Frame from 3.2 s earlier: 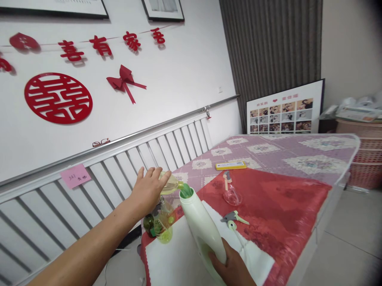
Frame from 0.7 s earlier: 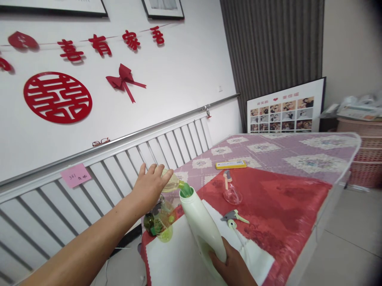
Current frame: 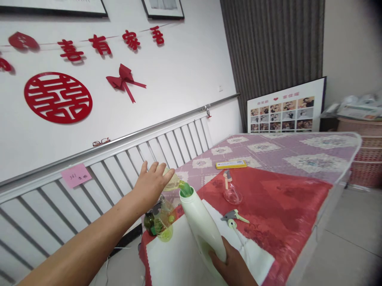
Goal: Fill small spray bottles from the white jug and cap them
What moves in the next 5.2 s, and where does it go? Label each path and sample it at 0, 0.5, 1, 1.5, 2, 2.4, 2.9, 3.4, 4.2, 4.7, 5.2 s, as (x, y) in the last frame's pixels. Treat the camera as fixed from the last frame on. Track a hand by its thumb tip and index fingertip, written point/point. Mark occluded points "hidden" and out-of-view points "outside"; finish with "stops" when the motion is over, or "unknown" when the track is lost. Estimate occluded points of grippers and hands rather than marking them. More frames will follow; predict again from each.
white detergent jug: (203, 230) (203, 230) (202, 230) (202, 229) (199, 228) (190, 227) stops
yellow translucent spray bottle: (170, 181) (172, 178) (174, 173) (161, 190) (168, 254) (174, 263) (180, 263) stops
grey and pale green spray head: (233, 217) (233, 217) (233, 217) (233, 217) (233, 217) (233, 217) (241, 208) (253, 196) (178, 206) (176, 224) (178, 221)
left hand: (153, 188)/(173, 170) (154, 188)/(176, 171) (165, 185)/(182, 173) (154, 198)/(159, 177) (174, 261)/(159, 239) (179, 272)/(165, 250) (183, 281)/(168, 250) (184, 282)/(171, 250) stops
right hand: (210, 250)/(206, 240) (211, 250)/(207, 240) (211, 251)/(206, 241) (212, 252)/(207, 244) (215, 252)/(213, 245) (235, 227)/(239, 231) (223, 218)/(228, 222) (243, 203)/(246, 208) (156, 224)/(163, 215) (163, 241)/(166, 233) (166, 238)/(168, 231)

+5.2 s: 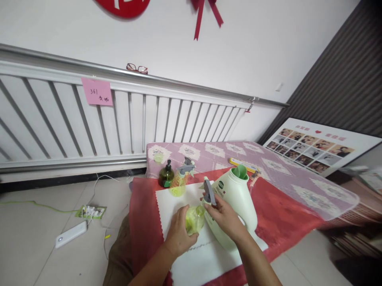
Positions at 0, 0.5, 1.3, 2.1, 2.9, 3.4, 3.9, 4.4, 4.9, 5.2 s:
yellow translucent spray bottle: (194, 220) (194, 220) (192, 223) (195, 224) (196, 224) (197, 228) (197, 226) (196, 226) (194, 223) (193, 223)
grey and pale green spray head: (208, 193) (206, 200) (202, 207) (200, 209) (198, 207) (199, 208) (201, 208) (196, 208) (195, 209) (199, 215)
left hand: (194, 234)/(188, 207) (193, 235)/(188, 207) (193, 235)/(187, 207) (197, 220)/(193, 206) (196, 216)/(198, 208) (197, 217)/(199, 209) (197, 217)/(199, 209) (196, 218)/(195, 203) (198, 232)/(191, 203) (195, 237)/(189, 207)
right hand: (203, 203)/(201, 197) (201, 209)/(197, 203) (196, 216)/(195, 210) (197, 218)/(196, 212) (196, 218)/(197, 208) (201, 216)/(198, 208) (217, 227)/(218, 226) (199, 213)/(196, 206) (199, 213)/(197, 209) (204, 220)/(199, 213)

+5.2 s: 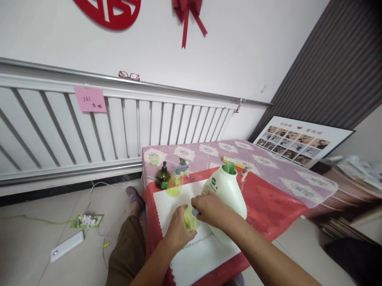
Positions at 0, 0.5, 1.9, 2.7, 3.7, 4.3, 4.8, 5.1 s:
yellow translucent spray bottle: (190, 220) (185, 222) (190, 224) (186, 222) (177, 216) (177, 208) (180, 213) (181, 214)
grey and pale green spray head: (195, 211) (205, 234) (213, 255) (209, 248) (198, 225) (175, 190) (180, 197) (181, 199)
left hand: (193, 232)/(186, 205) (173, 228)/(186, 211) (185, 225)/(195, 219) (182, 223)/(191, 217) (169, 224)/(175, 205) (180, 214)/(170, 196) (183, 220)/(173, 201) (183, 221)/(173, 201)
right hand: (200, 215)/(195, 209) (202, 235)/(200, 228) (203, 240)/(205, 241) (198, 235)/(201, 236) (213, 222)/(211, 212) (196, 240)/(199, 225) (198, 242)/(199, 227) (202, 234)/(202, 224)

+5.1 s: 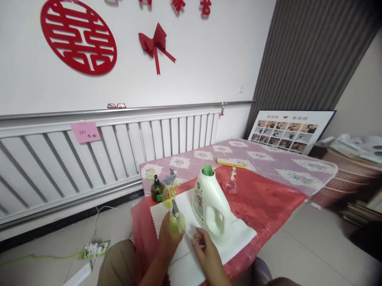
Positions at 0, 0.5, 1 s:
left hand: (179, 230)/(168, 212) (181, 227)/(170, 214) (181, 238)/(172, 218)
right hand: (193, 238)/(194, 229) (181, 216)/(178, 211) (183, 208)/(182, 208)

